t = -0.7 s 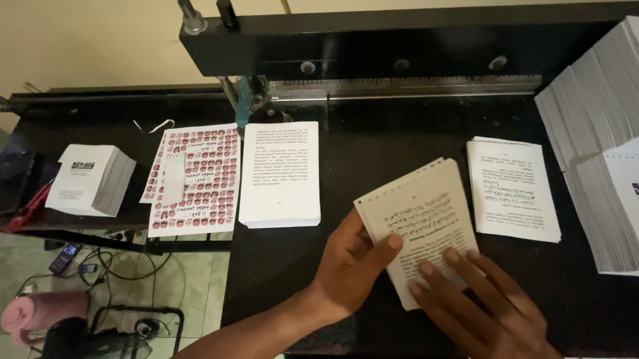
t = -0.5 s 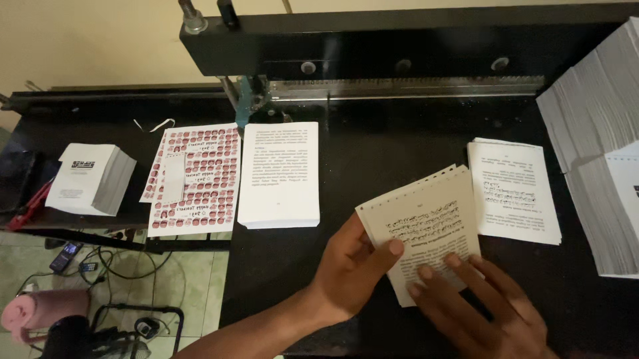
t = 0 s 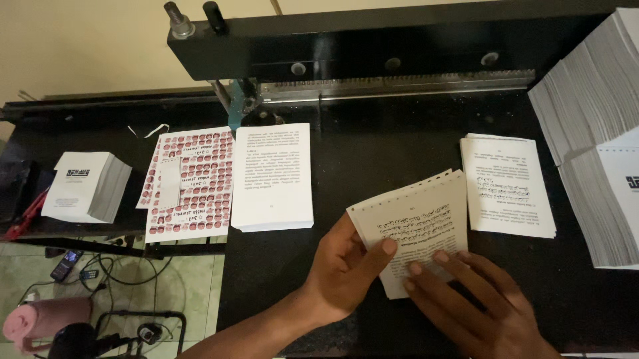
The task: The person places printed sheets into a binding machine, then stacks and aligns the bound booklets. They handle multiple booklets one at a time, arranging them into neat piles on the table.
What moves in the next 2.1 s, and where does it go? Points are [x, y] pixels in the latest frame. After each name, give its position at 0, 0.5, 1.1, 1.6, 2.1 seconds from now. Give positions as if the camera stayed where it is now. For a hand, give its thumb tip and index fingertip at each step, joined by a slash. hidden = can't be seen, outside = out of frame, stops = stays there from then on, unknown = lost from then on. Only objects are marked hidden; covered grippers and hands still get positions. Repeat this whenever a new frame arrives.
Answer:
bunch of printed sheets with punched edge: [413, 233] [412, 240] [403, 252] [401, 237] [404, 236]
left hand: [390, 250]/[393, 209] [388, 249]/[391, 211] [374, 230]/[386, 209] [367, 230]/[381, 198] [379, 251]/[390, 214]
right hand: [435, 330]/[411, 292] outside/[408, 293] [424, 330]/[424, 319] [440, 306]/[433, 295] [443, 306]/[439, 296]

